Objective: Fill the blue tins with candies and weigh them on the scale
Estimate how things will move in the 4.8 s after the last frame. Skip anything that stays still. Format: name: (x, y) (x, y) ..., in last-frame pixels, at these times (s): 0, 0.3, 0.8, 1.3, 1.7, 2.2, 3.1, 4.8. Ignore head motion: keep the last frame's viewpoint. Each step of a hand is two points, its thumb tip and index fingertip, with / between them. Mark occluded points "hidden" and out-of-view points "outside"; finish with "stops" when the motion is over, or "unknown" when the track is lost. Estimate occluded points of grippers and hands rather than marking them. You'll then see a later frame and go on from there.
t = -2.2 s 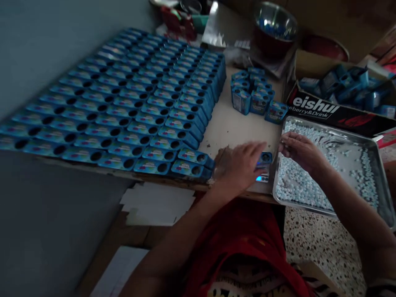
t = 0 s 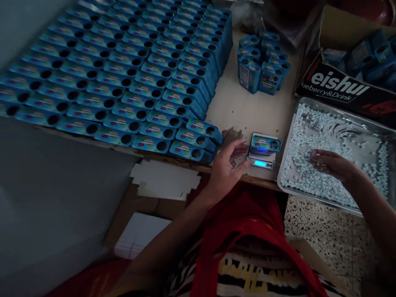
blue candy tin: (265, 145) (265, 145) (265, 145) (317, 133) (323, 156) (273, 143) (269, 145) (330, 158)
left hand: (253, 160)/(247, 141) (259, 154)/(247, 131) (261, 152)/(254, 131) (318, 160)/(327, 163) (322, 148)/(327, 155) (272, 151)/(263, 137) (250, 153)/(239, 126) (339, 144)/(331, 150)
right hand: (313, 157)/(314, 159) (303, 152)/(305, 152) (281, 142)/(285, 139) (326, 143)/(312, 144) (312, 151)/(313, 148) (308, 149)/(306, 148) (287, 140)/(286, 138) (311, 145)/(313, 145)

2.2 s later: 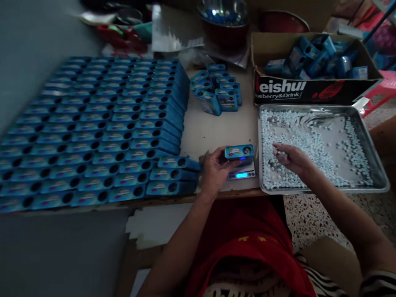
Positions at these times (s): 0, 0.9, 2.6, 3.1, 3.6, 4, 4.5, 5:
blue candy tin: (239, 153) (228, 157) (288, 149) (278, 142) (232, 155) (229, 156) stops
left hand: (241, 160)/(232, 149) (214, 170)/(195, 150) (292, 134)/(288, 141) (272, 137)/(282, 138) (235, 163)/(223, 150) (223, 167)/(209, 150) (215, 172)/(204, 154) (203, 173)/(191, 158)
right hand: (274, 146)/(273, 145) (240, 148)/(242, 145) (279, 141)/(281, 140) (278, 142)/(279, 137) (247, 141)/(251, 147) (235, 154)/(235, 154) (239, 156)/(238, 149) (286, 142)/(287, 139)

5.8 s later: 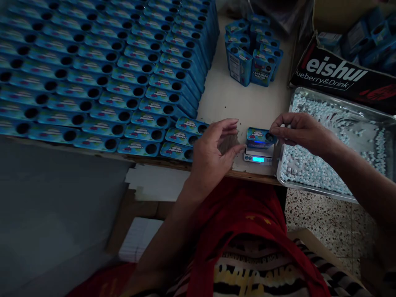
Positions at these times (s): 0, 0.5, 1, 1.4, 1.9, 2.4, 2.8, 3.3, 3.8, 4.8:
blue candy tin: (260, 138) (260, 138) (260, 138) (260, 138) (261, 137) (262, 137) (267, 138) (241, 115) (321, 133) (313, 131)
blue candy tin: (262, 70) (262, 70) (262, 70) (262, 70) (262, 70) (262, 69) (274, 100) (262, 143) stops
left hand: (245, 145)/(238, 122) (249, 146)/(244, 122) (246, 147)/(241, 121) (250, 148)/(247, 122) (254, 146)/(260, 121) (253, 142)/(263, 118) (262, 140)/(271, 129) (245, 121)/(252, 102) (313, 132)/(330, 134) (312, 143)/(318, 127)
right hand: (266, 130)/(272, 135) (263, 143)/(263, 138) (269, 130)/(270, 129) (261, 135)/(265, 137) (290, 102)/(288, 103) (265, 65)/(273, 66) (279, 95)/(281, 97) (279, 142)/(279, 139) (339, 136)/(328, 135) (324, 136)/(319, 116)

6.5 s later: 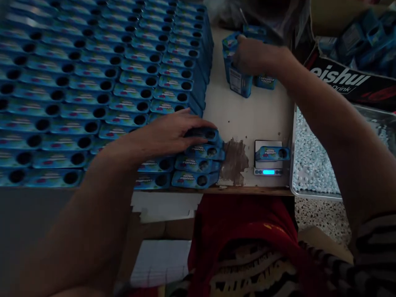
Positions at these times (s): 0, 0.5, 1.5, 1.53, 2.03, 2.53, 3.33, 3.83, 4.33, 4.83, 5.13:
blue candy tin: (272, 154) (272, 154) (272, 154) (272, 154) (272, 154) (302, 151) (326, 147) (327, 148) (278, 153) stops
blue candy tin: (239, 79) (251, 92) (277, 118) (277, 117) (275, 125) stops
left hand: (213, 141)/(214, 128) (250, 168)/(252, 143) (280, 127)/(280, 110) (280, 128)/(279, 110) (271, 142)/(260, 124) (303, 159)/(298, 143) (328, 155)/(328, 142) (332, 155)/(321, 138) (285, 160)/(271, 144) (254, 158)/(239, 145) (252, 157)/(240, 146)

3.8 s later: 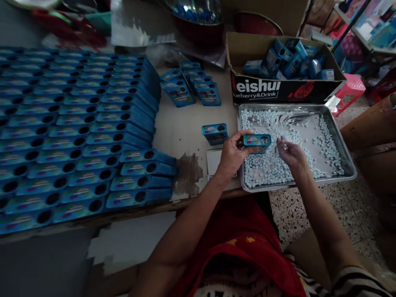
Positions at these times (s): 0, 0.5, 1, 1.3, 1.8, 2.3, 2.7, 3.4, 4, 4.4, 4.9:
blue candy tin: (256, 141) (215, 155) (210, 157) (210, 157) (210, 157) (242, 145) (256, 137) (215, 157) (213, 156) (213, 156) (244, 153)
left hand: (260, 146)/(252, 134) (220, 160)/(210, 149) (166, 162)/(147, 154) (167, 162)/(153, 155) (199, 168)/(176, 151) (234, 144)/(245, 138) (249, 138)/(256, 132) (215, 167)/(202, 152) (192, 163)/(178, 149) (209, 168)/(189, 149) (235, 149)/(245, 145)
right hand: (279, 139)/(284, 137) (268, 141)/(270, 141) (245, 137)/(246, 132) (242, 136)/(243, 132) (243, 132)/(245, 131) (260, 135)/(254, 139) (266, 142)/(263, 142) (265, 159)/(263, 150) (269, 151)/(268, 149) (264, 152)/(263, 150) (255, 140)/(250, 143)

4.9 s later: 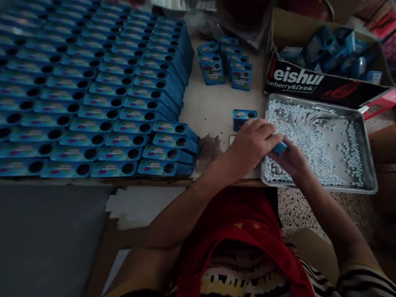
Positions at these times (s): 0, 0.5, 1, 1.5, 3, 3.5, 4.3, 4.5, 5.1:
blue candy tin: (278, 146) (276, 135) (241, 143) (234, 142) (247, 139) (279, 143) (244, 145) stops
left hand: (268, 140)/(279, 138) (270, 139)/(269, 127) (240, 152)/(229, 136) (214, 146)/(200, 131) (246, 147)/(244, 135) (270, 139)/(280, 135) (239, 155)/(231, 134) (234, 151)/(223, 130) (236, 149)/(226, 129)
right hand: (283, 135)/(278, 137) (289, 141)/(285, 138) (287, 145)/(281, 144) (280, 147)/(275, 140) (281, 142)/(277, 143) (287, 141)/(282, 145) (271, 151)/(270, 149) (270, 147)/(268, 145) (271, 140)/(270, 137)

